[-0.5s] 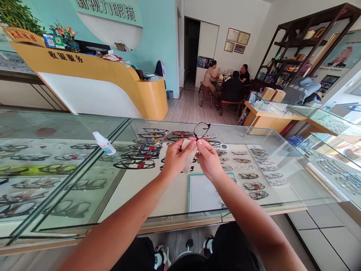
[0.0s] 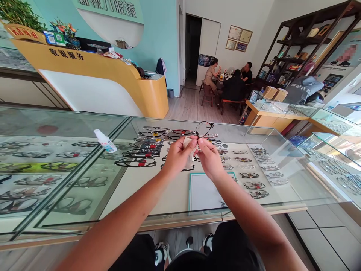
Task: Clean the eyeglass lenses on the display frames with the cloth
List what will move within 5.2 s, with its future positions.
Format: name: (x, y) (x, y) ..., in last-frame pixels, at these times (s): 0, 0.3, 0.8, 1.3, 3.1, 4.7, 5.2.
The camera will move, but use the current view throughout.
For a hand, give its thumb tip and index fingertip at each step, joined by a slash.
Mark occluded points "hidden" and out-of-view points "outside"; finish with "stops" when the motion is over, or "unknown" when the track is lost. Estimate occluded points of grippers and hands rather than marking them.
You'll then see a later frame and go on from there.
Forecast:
black-framed eyeglasses: (199, 136) (199, 136) (200, 136) (198, 136) (197, 155) (208, 141) (197, 152)
beige cleaning cloth: (189, 153) (190, 156) (190, 154) (189, 157) (173, 174) (189, 162) (185, 151)
left hand: (199, 141)/(198, 142) (199, 141)/(198, 144) (199, 141)/(198, 143) (196, 138)/(197, 145) (196, 149)/(194, 159) (201, 146)/(200, 152) (189, 134)/(192, 141)
right hand: (200, 139)/(194, 142) (200, 139)/(194, 143) (201, 139)/(195, 145) (200, 140)/(196, 150) (207, 155)/(204, 159) (211, 138)/(209, 143) (199, 149)/(197, 153)

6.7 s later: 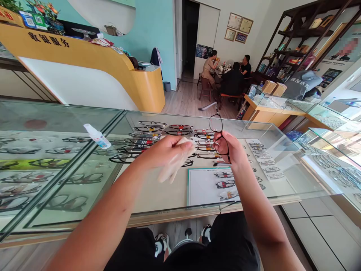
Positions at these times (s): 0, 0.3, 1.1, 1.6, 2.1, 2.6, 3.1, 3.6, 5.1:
black-framed eyeglasses: (218, 134) (223, 129) (213, 134) (206, 135) (200, 66) (190, 63) (184, 68) stops
beige cleaning cloth: (174, 163) (190, 192) stops
left hand: (197, 150)/(190, 156) (210, 186)/(209, 184) (206, 154)/(205, 154) (183, 136)/(183, 137) (142, 59)/(152, 89) (132, 54)/(141, 66) (139, 63)/(130, 49) (143, 67)/(132, 48) (176, 88)/(134, 43)
right hand: (222, 132)/(219, 137) (225, 127)/(222, 131) (217, 133)/(215, 137) (214, 136)/(214, 123) (249, 91)/(236, 86) (237, 79)/(230, 75) (230, 82)/(229, 75) (234, 82)/(233, 75) (204, 90)/(228, 65)

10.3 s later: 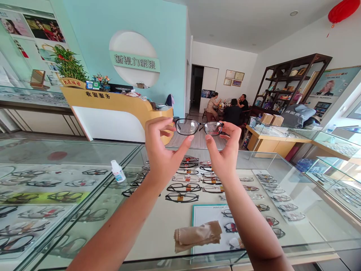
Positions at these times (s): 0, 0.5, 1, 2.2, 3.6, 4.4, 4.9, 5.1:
black-framed eyeglasses: (200, 127) (201, 127) (199, 126) (198, 127) (196, 124) (196, 125) (193, 125) (193, 125)

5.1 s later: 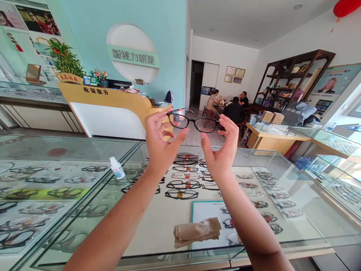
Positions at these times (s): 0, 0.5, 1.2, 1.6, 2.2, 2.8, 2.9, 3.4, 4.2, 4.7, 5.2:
black-framed eyeglasses: (192, 122) (190, 123) (192, 125) (194, 126) (196, 127) (193, 126) (194, 127) (201, 137) (199, 140) (198, 142) (204, 139)
left hand: (190, 131)/(169, 116) (188, 130)/(169, 114) (188, 131)/(171, 111) (191, 132)/(175, 113) (192, 133)/(176, 114) (189, 131)/(175, 111) (190, 133)/(177, 111) (196, 141)/(193, 119) (196, 142)/(191, 119) (198, 144)/(193, 124) (207, 144)/(204, 147)
right hand: (206, 135)/(217, 121) (207, 137)/(217, 121) (223, 127)/(220, 122) (221, 128)/(215, 125) (222, 127)/(212, 126) (216, 128)/(208, 126) (215, 129)/(211, 125) (202, 139)/(200, 141) (199, 139)/(199, 144) (199, 142)/(198, 147) (206, 141)/(203, 144)

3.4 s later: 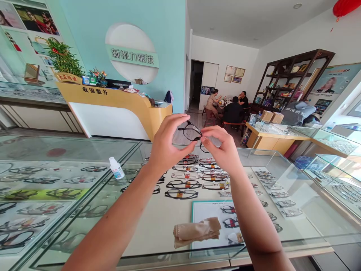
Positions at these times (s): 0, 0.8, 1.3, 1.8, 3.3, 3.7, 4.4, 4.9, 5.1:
black-framed eyeglasses: (201, 137) (199, 140) (198, 142) (203, 139) (218, 195) (214, 196) stops
thin-framed eyeglasses with yellow tag: (215, 186) (215, 186) (215, 186) (215, 186) (215, 186) (226, 183) (226, 166) (191, 176) (191, 173)
left hand: (196, 140)/(193, 118) (196, 142)/(190, 118) (197, 143)/(193, 124) (207, 143)/(204, 147) (215, 189)/(214, 193) (215, 183)/(215, 186) (212, 167)/(207, 167) (196, 174)/(191, 175) (197, 175)/(193, 175)
right hand: (202, 138)/(200, 141) (199, 139)/(198, 143) (199, 142)/(198, 147) (206, 141)/(203, 144) (236, 160)/(236, 164) (235, 160)/(236, 164) (231, 165)/(233, 168) (192, 177)/(196, 179) (197, 178)/(201, 181)

